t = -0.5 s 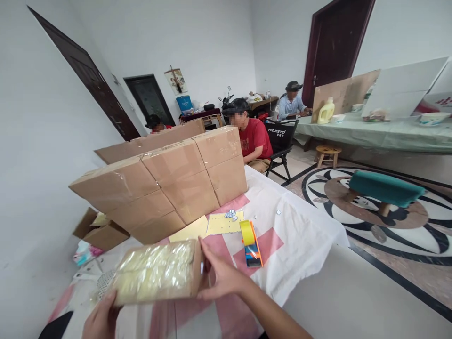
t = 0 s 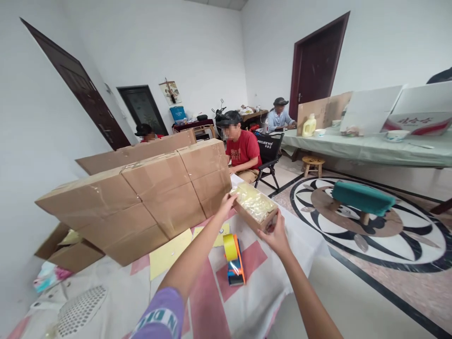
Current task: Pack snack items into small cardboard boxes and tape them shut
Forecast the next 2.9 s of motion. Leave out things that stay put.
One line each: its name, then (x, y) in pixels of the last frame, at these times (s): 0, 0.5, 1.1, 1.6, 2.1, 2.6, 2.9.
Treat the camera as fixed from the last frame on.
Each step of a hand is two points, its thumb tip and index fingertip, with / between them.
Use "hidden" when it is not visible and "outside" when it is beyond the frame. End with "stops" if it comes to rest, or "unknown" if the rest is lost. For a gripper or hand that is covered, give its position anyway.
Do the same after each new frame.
small cardboard box with yellowish tape: (254, 208) (260, 201) (267, 193) (267, 193) (267, 193) hidden hidden
small cardboard box with yellowish tape: (69, 250) (69, 250) (69, 250) (69, 250) (73, 245) (57, 261) (20, 305)
pink and blue soft pack: (51, 276) (51, 276) (51, 276) (51, 276) (42, 281) (32, 287) outside
left hand: (237, 193)/(237, 193) (212, 227)/(211, 230) (37, 330)/(49, 324) (36, 293)/(35, 294) unknown

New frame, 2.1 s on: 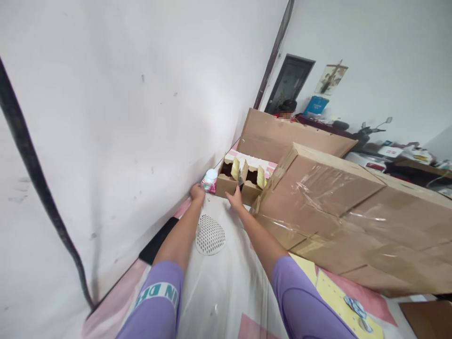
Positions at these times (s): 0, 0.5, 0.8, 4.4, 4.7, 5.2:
small cardboard box with yellowish tape: (227, 179) (223, 187) (225, 221) outside stops
pink and blue soft pack: (204, 186) (203, 188) (196, 211) (285, 315) stops
right hand: (225, 192)/(236, 182) (223, 203)/(235, 188) (225, 263)/(246, 230) unknown

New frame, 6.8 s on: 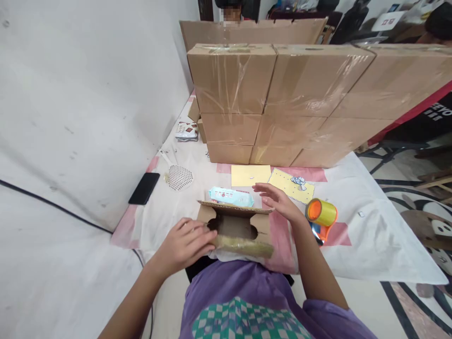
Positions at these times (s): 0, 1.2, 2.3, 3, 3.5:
small cardboard box with yellowish tape: (234, 232) (238, 239) (242, 232) (240, 225) (238, 220)
pink and blue soft pack: (231, 197) (233, 188) (249, 183) (238, 206) (230, 213)
left hand: (207, 247)/(214, 239) (209, 242)/(207, 226) (216, 234)/(212, 222) (211, 229)/(208, 209) (215, 231)/(211, 212)
right hand: (261, 199)/(255, 185) (241, 201)/(245, 182) (279, 180)/(268, 165) (253, 203)/(261, 191) (238, 212)/(242, 198)

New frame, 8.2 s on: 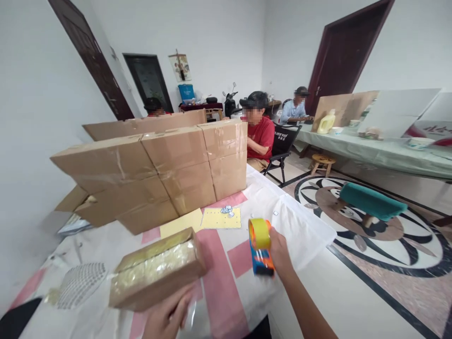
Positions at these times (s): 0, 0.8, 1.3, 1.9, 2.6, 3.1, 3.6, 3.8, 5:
small cardboard box with yellowish tape: (158, 271) (146, 274) (147, 268) (153, 263) (156, 271) (208, 213) (272, 188) (271, 188) (263, 185)
small cardboard box with yellowish tape: (83, 206) (83, 206) (83, 206) (83, 206) (83, 206) (83, 206) hidden hidden (64, 201)
orange and blue tape dispenser: (261, 247) (246, 232) stops
left hand: (188, 291)/(195, 282) (166, 270)/(170, 264) (137, 280)/(130, 265) (171, 274)/(177, 264) unknown
right hand: (271, 227)/(262, 240) (164, 255)/(166, 257) (166, 235)/(171, 240) (177, 239)/(182, 228) (188, 305)/(200, 239) (223, 248)/(250, 206) (271, 199)/(295, 190) (269, 196)/(293, 189) (82, 212)/(92, 197)

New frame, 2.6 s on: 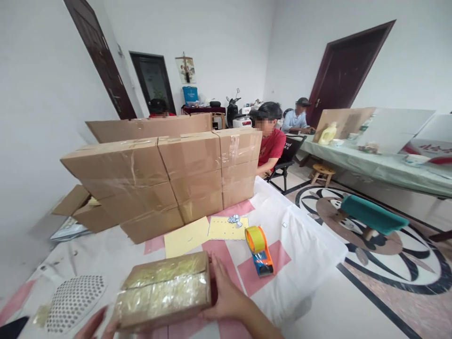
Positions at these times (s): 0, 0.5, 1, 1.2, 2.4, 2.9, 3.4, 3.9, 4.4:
small cardboard box with yellowish tape: (165, 290) (224, 227) (283, 200) (281, 199) (273, 196) stops
small cardboard box with yellowish tape: (86, 209) (86, 209) hidden hidden (66, 207) (8, 289) (113, 299) (121, 302) (129, 283)
right hand: (201, 331)/(210, 253) (241, 267)/(267, 220) (283, 211)/(307, 203) (280, 208)/(304, 202) (83, 219)/(95, 202) (107, 273)/(89, 257) (167, 308)/(151, 327) (177, 311)/(159, 320) (158, 326)/(150, 290)

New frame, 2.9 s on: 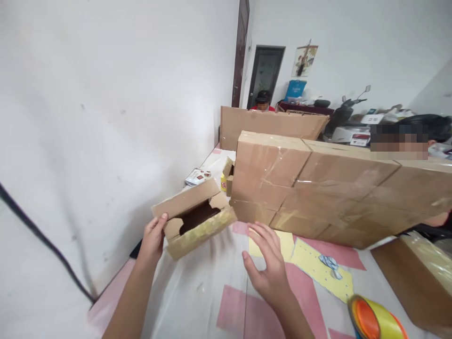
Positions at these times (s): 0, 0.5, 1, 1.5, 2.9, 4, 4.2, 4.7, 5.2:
small cardboard box with yellowish tape: (195, 219) (255, 288) (262, 298) (261, 279) (255, 266) (252, 277) (253, 274) (255, 266) (254, 265)
left hand: (168, 214)/(170, 218) (233, 233)/(230, 230) (239, 253)/(231, 247) (238, 266)/(224, 227) (218, 256)/(216, 259) (198, 176)/(196, 177) (197, 173)/(195, 173) unknown
right hand: (248, 255)/(245, 236) (288, 336)/outside outside outside/(267, 294) (300, 283)/(294, 264) (299, 304)/(294, 287) unknown

